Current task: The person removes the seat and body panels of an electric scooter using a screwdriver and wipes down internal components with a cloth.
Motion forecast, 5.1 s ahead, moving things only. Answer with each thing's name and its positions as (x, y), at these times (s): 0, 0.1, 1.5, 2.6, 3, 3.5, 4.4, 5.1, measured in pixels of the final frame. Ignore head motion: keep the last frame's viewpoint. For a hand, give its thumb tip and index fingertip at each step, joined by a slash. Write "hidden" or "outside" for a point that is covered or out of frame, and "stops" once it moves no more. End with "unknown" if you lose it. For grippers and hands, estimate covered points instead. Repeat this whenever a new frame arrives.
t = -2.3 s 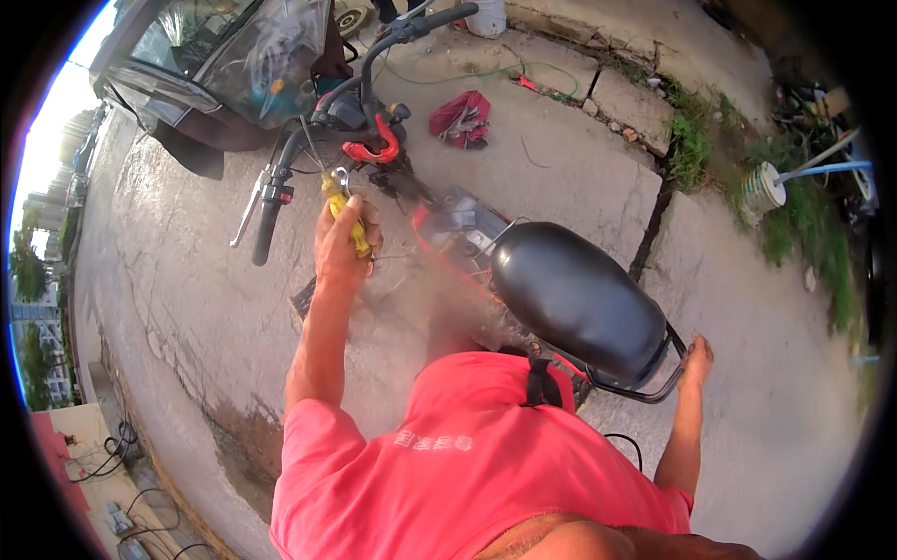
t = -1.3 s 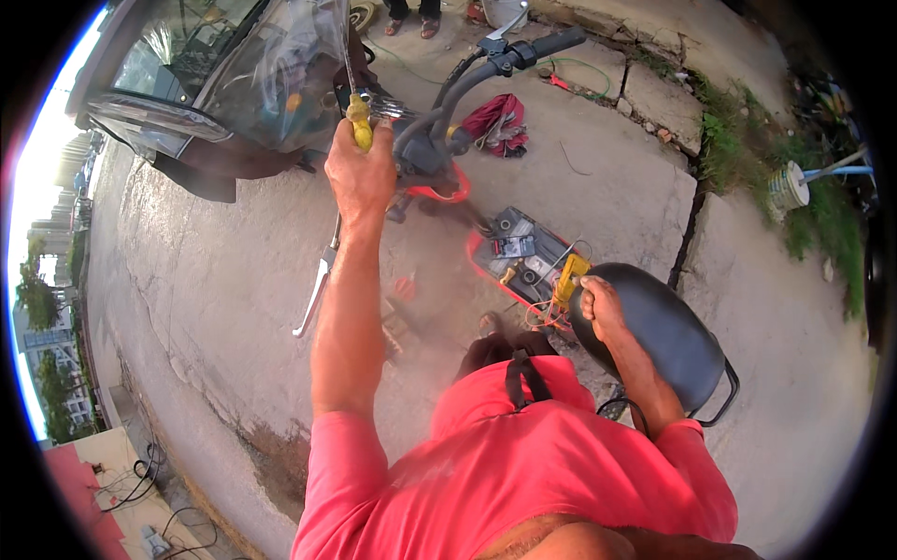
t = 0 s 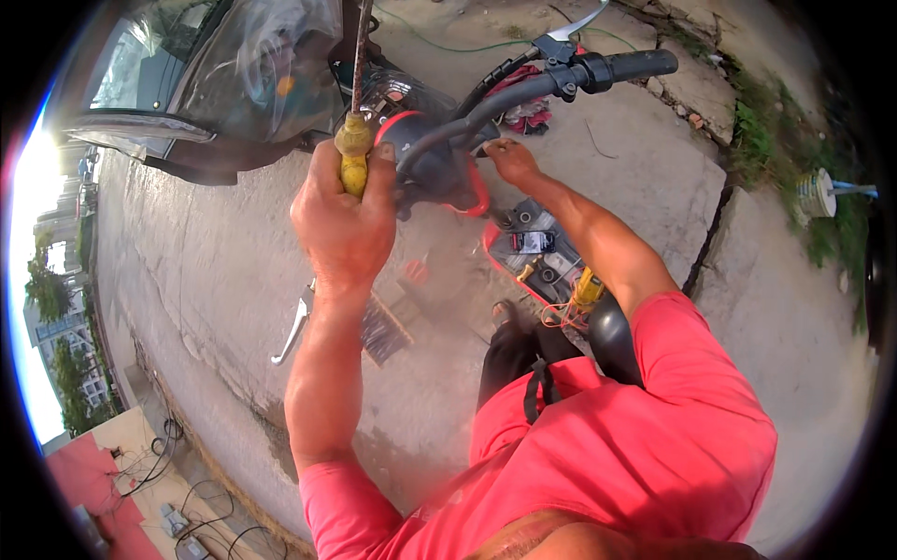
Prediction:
yellow-handled screwdriver with small wrench: (355, 137) (352, 140) (367, 132) (361, 137) (373, 138) (377, 144) stops
left hand: (383, 149)/(357, 165) (384, 150)/(358, 166) (394, 149)/(363, 167) (391, 156)/(363, 173) (398, 156)/(368, 173) (398, 161)/(369, 173) stops
right hand: (485, 147)/(487, 147) (483, 148)/(486, 148) (631, 80)/(617, 54) (606, 96)/(607, 68) (498, 158)/(505, 172) (477, 146)/(473, 160) (482, 145)/(485, 151) (477, 144)/(478, 158)

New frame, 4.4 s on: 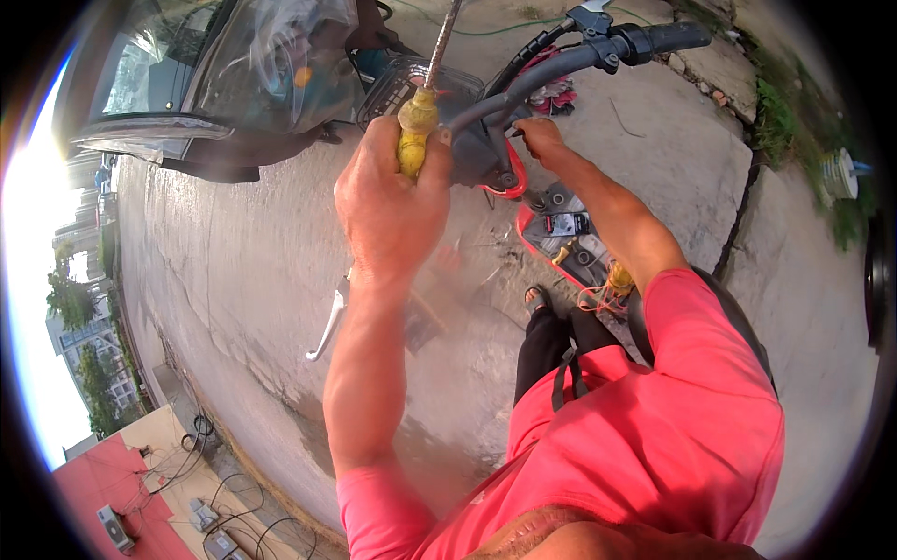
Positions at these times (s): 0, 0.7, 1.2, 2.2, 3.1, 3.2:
right hand: (515, 124)/(518, 131) (510, 123)/(512, 137) (510, 125)/(503, 136) stops

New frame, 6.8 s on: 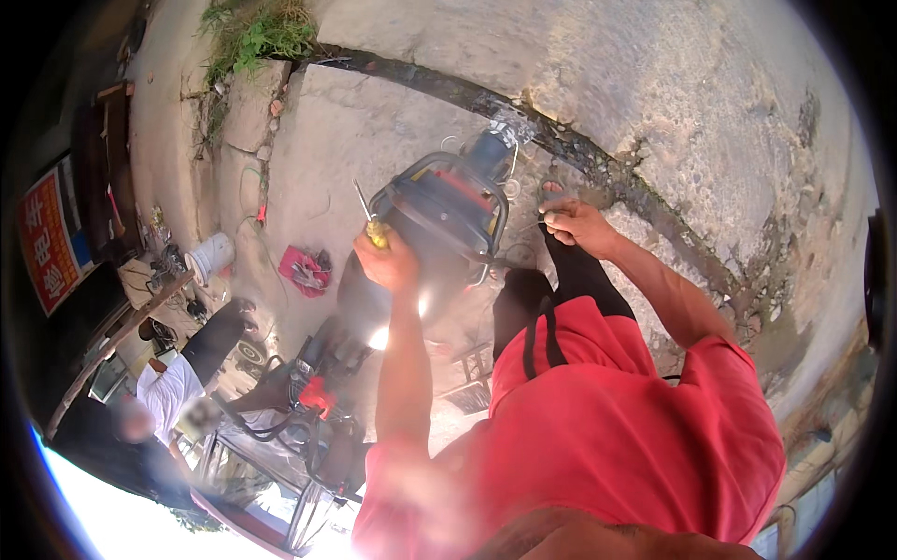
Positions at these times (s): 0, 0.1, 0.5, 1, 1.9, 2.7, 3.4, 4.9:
yellow-handled screwdriver with small wrench: (374, 230) (375, 227) (372, 235) (364, 250) (357, 248) (373, 243) (386, 235) (391, 270)
small scooter keys: (544, 221) (542, 215) (498, 176) (485, 184) (473, 171) (475, 182) hidden (658, 225)
left hand: (388, 222)/(375, 226) (387, 224)/(376, 232) (385, 231)/(374, 236) (381, 238)/(371, 246) (382, 238)/(372, 244) (393, 228)/(376, 245) (393, 230)/(385, 234) (402, 274)/(397, 277)
right hand: (552, 224)/(547, 222) (547, 211)/(544, 215) (502, 169)/(508, 183) (487, 179)/(485, 188) (473, 180)/(478, 181) (474, 188)/(474, 187) (478, 183)/(478, 188) (651, 216)/(656, 221)

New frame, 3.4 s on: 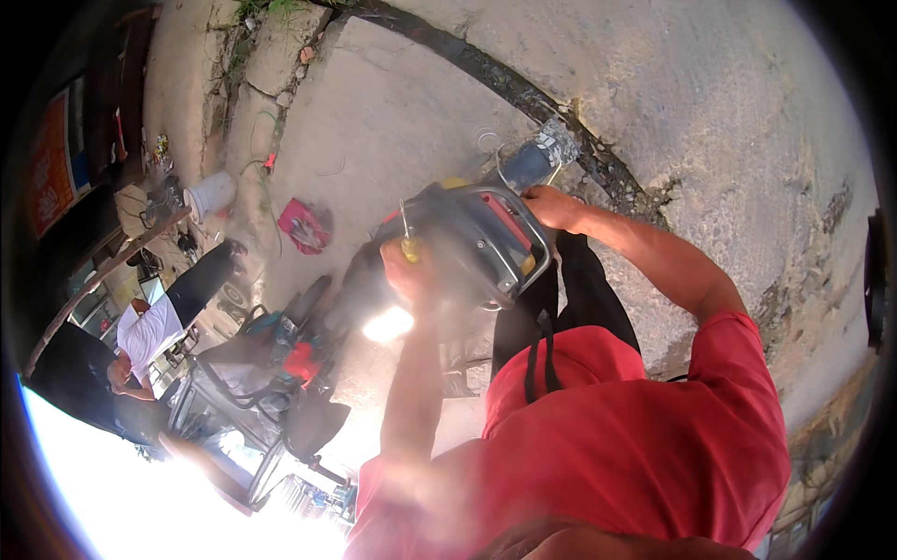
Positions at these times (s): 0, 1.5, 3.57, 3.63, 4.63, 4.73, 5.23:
yellow-handled screwdriver with small wrench: (409, 245) (410, 287) (522, 412) (521, 414) (496, 433) (489, 433) (498, 439)
left hand: (419, 242)/(408, 244) (422, 294)/(414, 293) (534, 408)/(534, 413) (533, 409)/(532, 414) (505, 428)/(505, 433) (497, 429)/(498, 433) (503, 434)/(505, 436)
right hand: (516, 208)/(513, 209) (672, 278)/(676, 284) (561, 278)/(573, 276) (561, 281)/(573, 280) (550, 332)/(547, 326) (546, 349)/(542, 342) (521, 327)/(525, 327)

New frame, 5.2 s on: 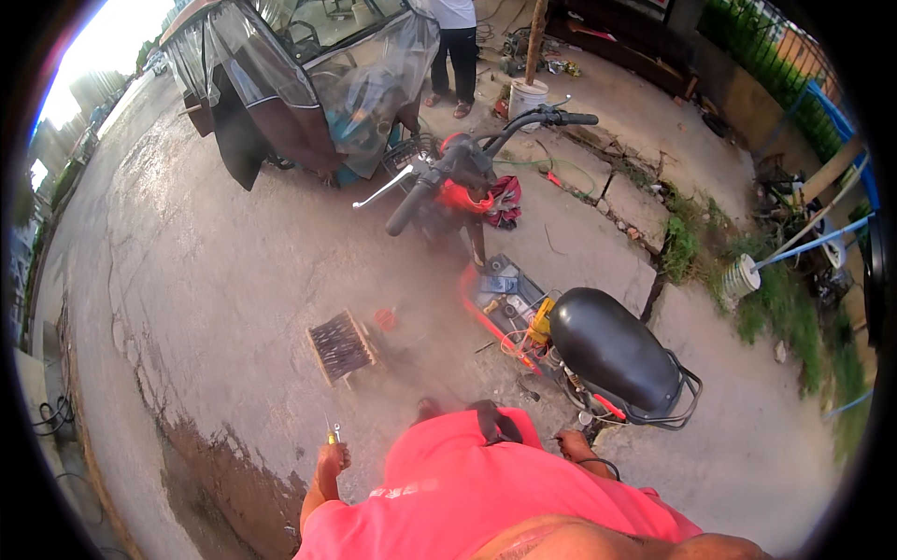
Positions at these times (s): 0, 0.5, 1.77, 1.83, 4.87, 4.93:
yellow-handled screwdriver with small wrench: (332, 437) (251, 424) (338, 412) (341, 415) hidden hidden
small woven folding stool: (341, 346) (341, 346) (341, 346) (341, 346) (389, 399) (398, 401)
small scooter keys: hidden hidden (404, 192) (403, 195) (479, 551) (480, 554)
left hand: (343, 442)/(341, 445) (265, 422)/(265, 425) (349, 420)/(345, 421) (351, 423)/(347, 424) (374, 425)/(373, 420) (382, 425)/(381, 420)
right hand: (557, 437)/(559, 441) (570, 436)/(569, 436) (397, 179)/(402, 179) (404, 182)/(408, 180) (485, 555)/(485, 553) (484, 557)/(484, 554)

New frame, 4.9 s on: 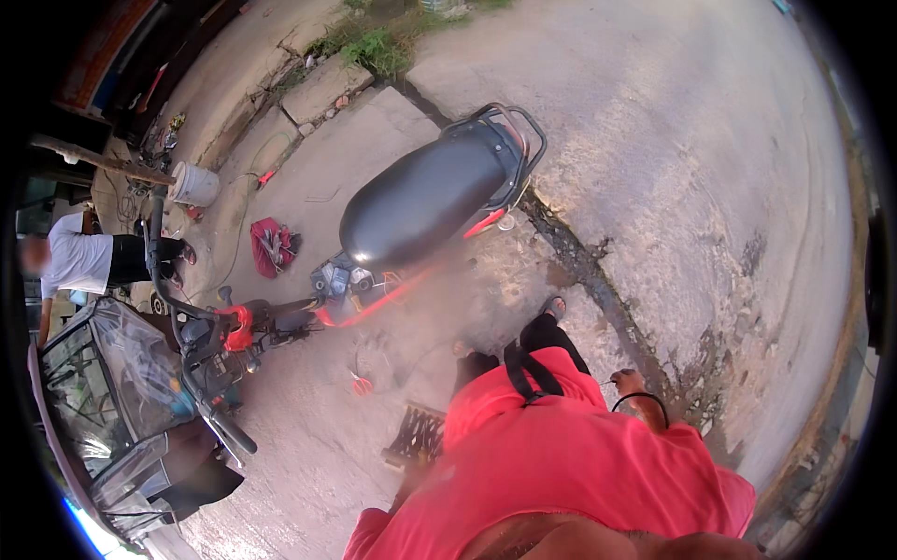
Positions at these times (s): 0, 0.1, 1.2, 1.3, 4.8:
yellow-handled screwdriver with small wrench: hidden hidden (496, 361) (500, 356) (376, 102)
small woven folding stool: (418, 437) (420, 431) (502, 319) (505, 316) (352, 109)
small scooter keys: (610, 382) (613, 382) (668, 248) (670, 245) (268, 118)
left hand: (439, 457)/(435, 454) (440, 451)/(436, 448) (523, 343)/(516, 342) (527, 338)/(521, 338) (371, 91)/(380, 98)
right hand: (617, 378)/(614, 376) (618, 380)/(615, 378) (668, 241)/(667, 244) (670, 241)/(669, 244) (265, 124)/(266, 122)

